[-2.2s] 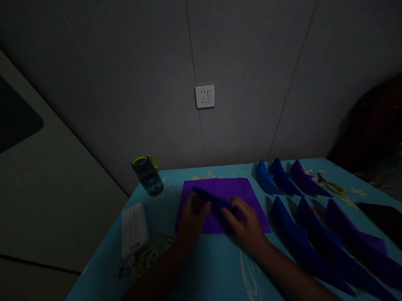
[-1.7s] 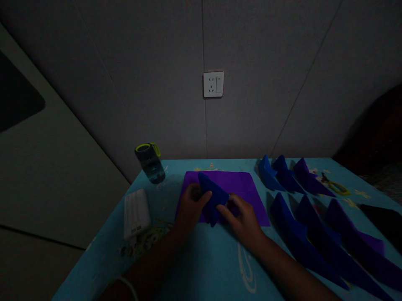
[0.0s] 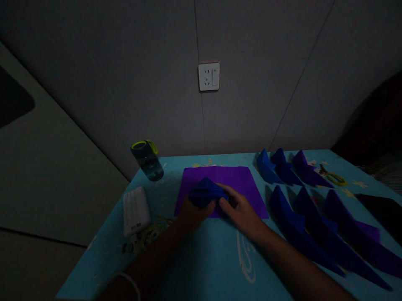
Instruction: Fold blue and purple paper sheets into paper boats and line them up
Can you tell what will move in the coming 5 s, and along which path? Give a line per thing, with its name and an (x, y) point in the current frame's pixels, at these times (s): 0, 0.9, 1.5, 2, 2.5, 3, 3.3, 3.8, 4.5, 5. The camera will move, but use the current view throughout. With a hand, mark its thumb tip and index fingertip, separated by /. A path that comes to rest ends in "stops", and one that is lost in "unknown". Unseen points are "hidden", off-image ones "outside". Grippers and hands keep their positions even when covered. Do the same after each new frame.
blue folded paper boat: (207, 192) (219, 189) (216, 195) (212, 199) (210, 200) (221, 208) (222, 210) (219, 186) (232, 191) (225, 196)
left hand: (215, 201)/(211, 195) (211, 196)/(203, 182) (209, 189)/(211, 184) (203, 183)/(205, 180) (205, 185)/(206, 177) (222, 204)/(218, 197) (218, 200)/(214, 198) (201, 183)/(198, 185) (222, 211)/(229, 196) (226, 207)/(224, 210)
right hand: (217, 199)/(211, 184) (221, 192)/(225, 184) (220, 191)/(217, 189) (225, 190)/(221, 182) (217, 215)/(211, 195) (221, 193)/(223, 202) (227, 188)/(229, 199) (245, 175)/(242, 176) (241, 179)/(237, 179) (227, 188)/(217, 194)

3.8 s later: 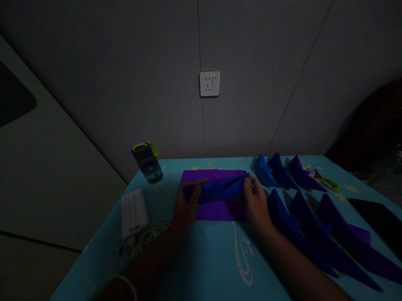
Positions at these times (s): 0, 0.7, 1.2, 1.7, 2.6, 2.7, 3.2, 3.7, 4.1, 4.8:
blue folded paper boat: (218, 189) (231, 194) (224, 198) (228, 204) (227, 201) stops
left hand: (200, 186)/(198, 187) (221, 213)/(228, 198) (225, 209)/(222, 213) (228, 220)/(224, 222) (226, 217)/(221, 224) (226, 216)/(220, 224) (224, 212)/(219, 219) (224, 211)/(221, 216) (225, 210)/(221, 214) (223, 209)/(221, 213)
right hand: (244, 178)/(240, 179) (240, 182)/(236, 182) (226, 190)/(215, 197) (242, 180)/(232, 183) (242, 180)/(245, 177) (240, 181)/(244, 181) (240, 185)/(247, 181) (242, 185)/(247, 181) (243, 187)/(247, 182) (241, 188)/(246, 186)

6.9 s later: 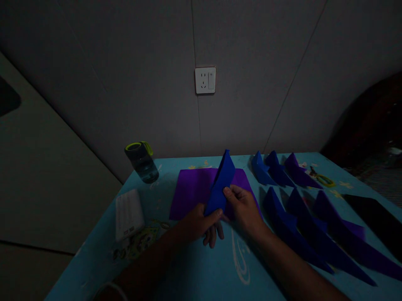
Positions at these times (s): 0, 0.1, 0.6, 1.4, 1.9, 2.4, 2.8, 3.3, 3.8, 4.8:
blue folded paper boat: (220, 186) (222, 184) (209, 179) (205, 187) (209, 194) (216, 200) (197, 187) (235, 166) (245, 170) (244, 169)
purple paper sheet: (212, 191) (212, 191) (212, 191) (212, 191) (212, 191) (212, 191) (212, 191) (210, 193) (199, 213) (203, 214)
left hand: (225, 210)/(224, 226) (222, 206)/(222, 225) (221, 206)/(216, 223) (209, 194)/(207, 186) (213, 197)/(211, 199) (216, 198)/(214, 203) (198, 183)/(196, 181) (210, 206)/(210, 193) (195, 196)/(190, 201) (199, 201)/(198, 189)
right hand: (223, 187)/(222, 198) (225, 185)/(223, 195) (217, 196)/(218, 212) (216, 194)/(216, 205) (217, 199)/(214, 205) (219, 193)/(215, 199) (200, 218)/(202, 203) (236, 183)/(233, 177) (248, 178)/(248, 172) (233, 188)/(229, 182)

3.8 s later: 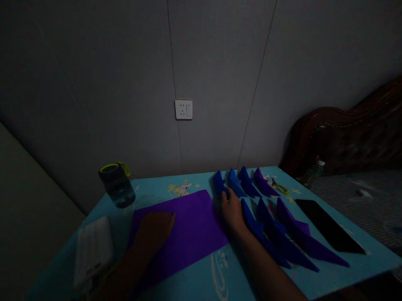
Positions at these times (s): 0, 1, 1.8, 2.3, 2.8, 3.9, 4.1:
purple paper sheet: (179, 234) (183, 235) (184, 227) (190, 198) (192, 186) (187, 192) (207, 181)
left hand: (175, 215)/(169, 223) (178, 221)/(178, 209) (177, 218)/(175, 203) (156, 196)/(150, 191) (157, 195)/(158, 196) (174, 203)/(174, 194) (176, 205)/(176, 195)
right hand: (224, 192)/(223, 187) (211, 203)/(207, 198) (208, 207)/(210, 193) (218, 192)/(220, 185) (220, 191)/(225, 184) (208, 208)/(208, 186) (218, 193)/(224, 180)

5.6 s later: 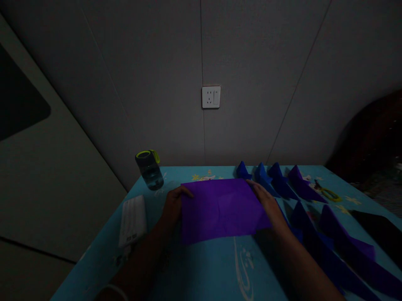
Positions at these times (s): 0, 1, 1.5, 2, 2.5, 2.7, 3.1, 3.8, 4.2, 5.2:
purple paper sheet: (222, 208) (220, 202) (220, 203) (220, 204) (221, 210) (219, 211) (213, 221) (213, 221) (213, 223) (217, 223)
left hand: (189, 196)/(191, 198) (199, 191)/(198, 184) (202, 195)/(203, 185) (201, 195)/(203, 185) (209, 216)/(214, 193) (209, 207)/(214, 194) (205, 211)/(210, 204) (209, 220)/(219, 214) (208, 226)/(214, 221) (217, 229)/(222, 216)
right hand: (252, 184)/(245, 184) (236, 193)/(237, 187) (234, 195)/(235, 189) (237, 192)/(237, 187) (236, 195)/(231, 190) (237, 204)/(225, 193) (234, 217)/(214, 206) (218, 244)/(213, 219) (222, 219)/(219, 222) (227, 209)/(224, 205)

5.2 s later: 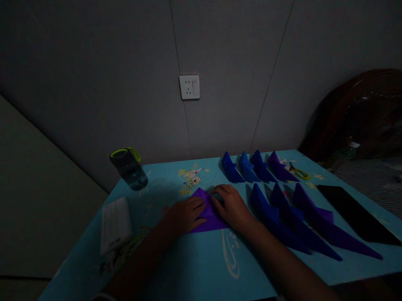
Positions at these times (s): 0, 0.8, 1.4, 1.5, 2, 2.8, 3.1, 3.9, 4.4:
purple paper sheet: (204, 213) (204, 213) (204, 191) (204, 191) (201, 188) (206, 182) (204, 181) (203, 176) (203, 183)
left hand: (205, 219)/(209, 206) (199, 208)/(199, 194) (188, 191)/(186, 195) (188, 191)/(185, 196) (183, 189)/(180, 188) (184, 187)/(185, 189) (178, 184)/(176, 174) (181, 189)/(179, 176) (175, 186)/(177, 185)
right hand: (213, 199)/(210, 195) (214, 207)/(214, 205) (225, 180)/(233, 171) (227, 179)/(235, 171) (224, 181)/(221, 183) (231, 176)/(232, 175) (229, 177)/(233, 177) (228, 179)/(228, 166) (230, 178)/(230, 176)

